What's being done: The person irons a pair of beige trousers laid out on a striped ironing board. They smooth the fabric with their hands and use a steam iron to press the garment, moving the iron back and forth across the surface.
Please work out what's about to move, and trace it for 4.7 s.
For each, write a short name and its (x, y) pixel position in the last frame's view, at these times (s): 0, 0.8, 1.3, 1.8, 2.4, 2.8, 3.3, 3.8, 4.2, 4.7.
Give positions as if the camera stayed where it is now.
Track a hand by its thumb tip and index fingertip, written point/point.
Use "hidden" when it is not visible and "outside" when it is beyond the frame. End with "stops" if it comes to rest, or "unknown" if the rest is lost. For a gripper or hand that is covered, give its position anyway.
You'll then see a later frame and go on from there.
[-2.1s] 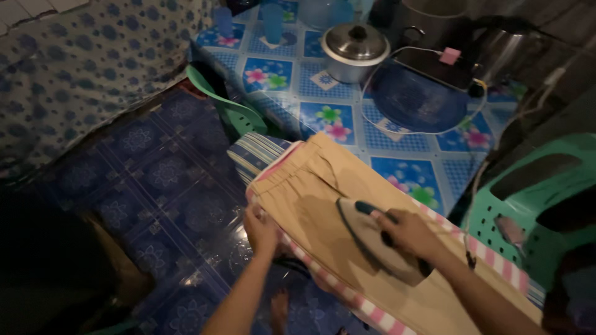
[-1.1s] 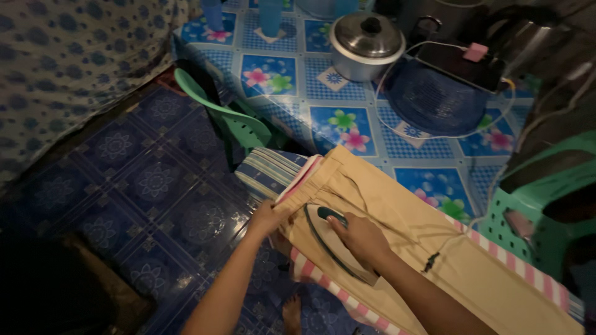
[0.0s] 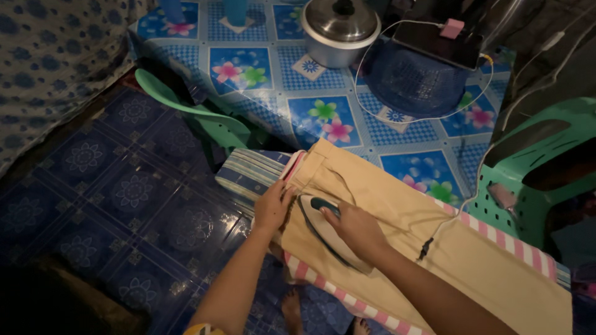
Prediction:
white steam iron with teal handle: (333, 230) (375, 253) (336, 225) (378, 249) (337, 221) (386, 267) (367, 273) (331, 245) (378, 286) (317, 253)
left hand: (294, 188)/(285, 187) (293, 187)/(283, 188) (292, 187)/(283, 187) (293, 188)/(283, 190) (293, 187)/(283, 186) (295, 188)/(284, 189) (286, 196)/(275, 200) (282, 196)/(273, 199) (282, 198)/(272, 201) (284, 201)/(275, 203)
right hand: (324, 210)/(341, 218) (370, 234)/(384, 247) (327, 202)/(345, 212) (371, 227)/(387, 244) (327, 199)/(346, 210) (380, 252)/(397, 265) (361, 268)/(379, 268) (319, 232)/(337, 236) (374, 280)/(391, 282) (307, 244)/(327, 243)

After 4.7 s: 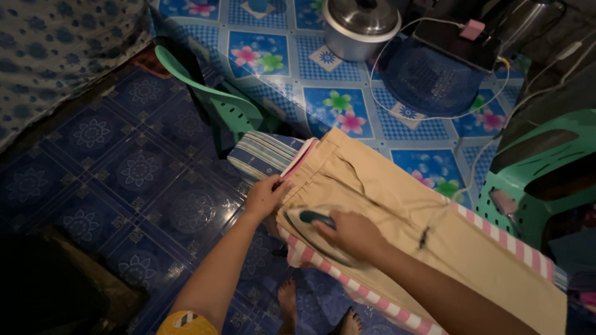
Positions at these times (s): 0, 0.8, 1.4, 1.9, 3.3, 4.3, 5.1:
white steam iron with teal handle: (323, 234) (386, 261) (314, 241) (339, 259) (381, 290) (385, 280) outside
left hand: (292, 184)/(283, 186) (291, 184)/(286, 183) (289, 184)/(283, 183) (290, 185)/(283, 185) (289, 186)/(281, 183) (319, 239)/(310, 207) (324, 237)/(322, 210)
right hand: (315, 225)/(333, 226) (387, 259)/(406, 263) (303, 234)/(324, 234) (331, 258)/(354, 259) (376, 292)/(394, 290) (375, 274)/(390, 274) (470, 330)/(480, 331)

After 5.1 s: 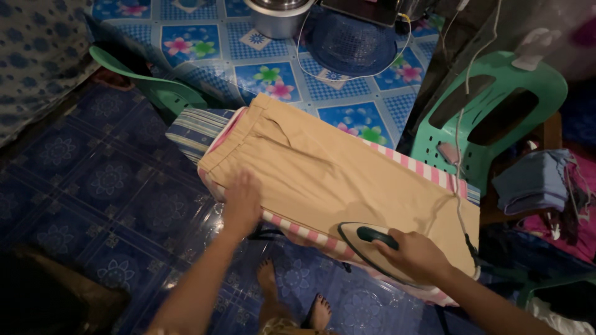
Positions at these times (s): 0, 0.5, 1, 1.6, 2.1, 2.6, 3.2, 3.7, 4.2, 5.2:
white steam iron with teal handle: (382, 250) (329, 220) (384, 241) (371, 237) (299, 210) (331, 231) (392, 249) (506, 236) (534, 249) (393, 219)
left hand: (258, 197)/(251, 172) (274, 196)/(263, 177) (285, 199)/(261, 176) (273, 199)/(255, 177) (245, 198)/(226, 181) (246, 196)/(227, 181) (245, 193)/(224, 178) (315, 181)/(301, 163) (450, 256)/(449, 213) (295, 184)/(268, 163)
right hand: (376, 244)/(391, 246) (319, 214)/(339, 216) (377, 234)/(391, 234) (363, 230)/(379, 233) (283, 204)/(301, 202) (319, 227)/(337, 223) (385, 246)/(403, 247) (514, 228)/(501, 209) (547, 227)/(549, 246) (385, 205)/(396, 210)

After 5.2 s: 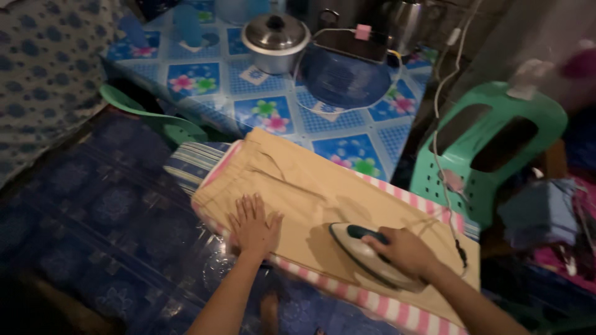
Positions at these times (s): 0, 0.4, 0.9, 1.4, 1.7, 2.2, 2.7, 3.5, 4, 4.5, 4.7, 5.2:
white steam iron with teal handle: (374, 253) (318, 230) (273, 209) (259, 203) (294, 235) (290, 242) (246, 215) (257, 229) (277, 230) (304, 239) (273, 214) (276, 209)
left hand: (280, 215)/(255, 193) (236, 189)/(230, 186) (235, 169)/(226, 171) (232, 167)/(228, 174) (233, 170)/(228, 174) (222, 180)/(217, 186) (218, 182)/(214, 187) (219, 182)/(216, 190) (218, 181)/(215, 188) (222, 173)/(218, 179) (223, 171)/(219, 174) (225, 171)/(221, 174)
right hand: (366, 238)/(379, 243) (308, 214)/(327, 225) (261, 197)/(281, 203) (245, 191)/(267, 196) (284, 224)/(304, 233) (282, 234)/(303, 239) (233, 199)/(255, 207) (245, 220)/(269, 225) (265, 221)/(288, 227) (294, 229)/(313, 234) (260, 203)/(282, 209) (260, 196)/(281, 202)

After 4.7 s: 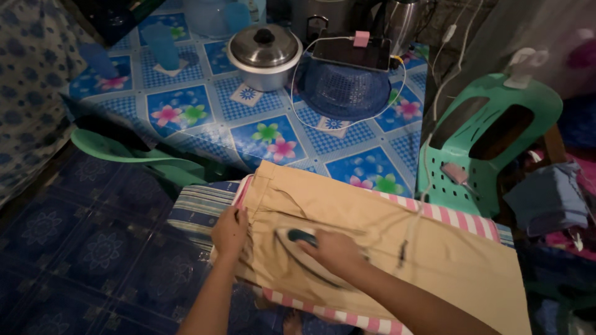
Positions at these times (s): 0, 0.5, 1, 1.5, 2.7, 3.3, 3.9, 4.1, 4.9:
white steam iron with teal handle: (315, 253) (315, 246) (386, 271) (324, 243) (427, 269) (401, 262) (421, 264) (393, 251) (496, 292)
left hand: (244, 209)/(238, 212) (246, 208)/(240, 211) (245, 208)/(239, 211) (262, 218)/(252, 200) (303, 231)/(288, 211) (328, 235)/(315, 214) (323, 234)/(314, 214) (326, 229)/(322, 210) (382, 251)/(376, 223)
right hand: (299, 244)/(321, 244) (296, 236)/(317, 236) (379, 262)/(397, 262) (307, 232)/(328, 233) (421, 262)/(437, 265) (390, 252)/(403, 250) (416, 256)/(429, 257) (382, 243)/(395, 243) (492, 283)/(505, 285)

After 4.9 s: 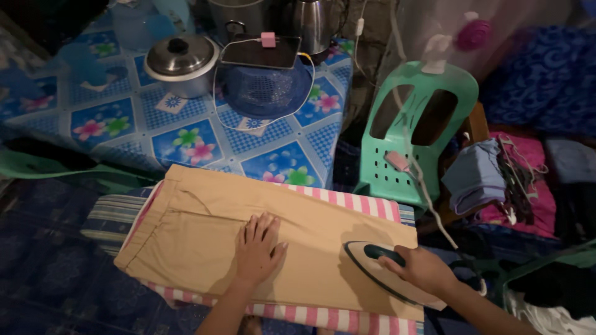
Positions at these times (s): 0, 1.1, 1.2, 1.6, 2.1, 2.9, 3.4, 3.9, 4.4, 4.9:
white steam iron with teal handle: (389, 271) (323, 255) (344, 268) (381, 285) (305, 281) (194, 271) (252, 272) (209, 258) (246, 257) (356, 279)
left hand: (284, 244)/(276, 218) (266, 242)/(255, 219) (268, 242)/(256, 219) (257, 259)/(246, 236) (205, 283)/(188, 265) (137, 244)/(136, 239) (152, 224)/(144, 225) (148, 222)/(143, 220) (152, 224)/(142, 224) (182, 231)/(177, 215)
right hand: (383, 262)/(400, 263) (307, 247)/(326, 246) (331, 260)/(348, 259) (374, 280)/(389, 276) (290, 272)/(311, 270) (167, 271)/(196, 262) (239, 268)/(264, 267) (188, 258)/(218, 254) (229, 258)/(254, 255) (350, 279)/(365, 272)

